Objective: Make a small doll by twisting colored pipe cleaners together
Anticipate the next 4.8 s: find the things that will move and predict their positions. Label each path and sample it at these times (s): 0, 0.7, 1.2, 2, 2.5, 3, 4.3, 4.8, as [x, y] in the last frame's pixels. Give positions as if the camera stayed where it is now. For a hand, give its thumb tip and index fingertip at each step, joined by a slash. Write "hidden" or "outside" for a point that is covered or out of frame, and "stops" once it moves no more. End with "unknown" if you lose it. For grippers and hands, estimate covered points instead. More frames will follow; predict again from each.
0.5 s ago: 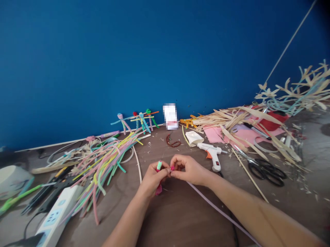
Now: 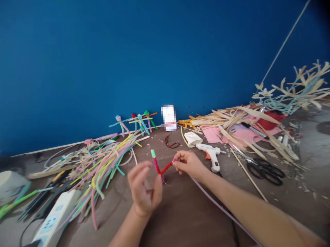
magenta pipe cleaner doll with mint tip: [161, 172] [157, 171] [157, 171] [158, 175] [155, 175] [156, 172] [155, 176] [154, 174]
right hand: [172, 164]/[175, 163] [170, 167]/[172, 166] [170, 172]/[171, 173] [171, 175]/[172, 176] [170, 180]/[170, 179] [173, 179]/[175, 181] [172, 170]/[164, 169] [172, 170]/[166, 170]

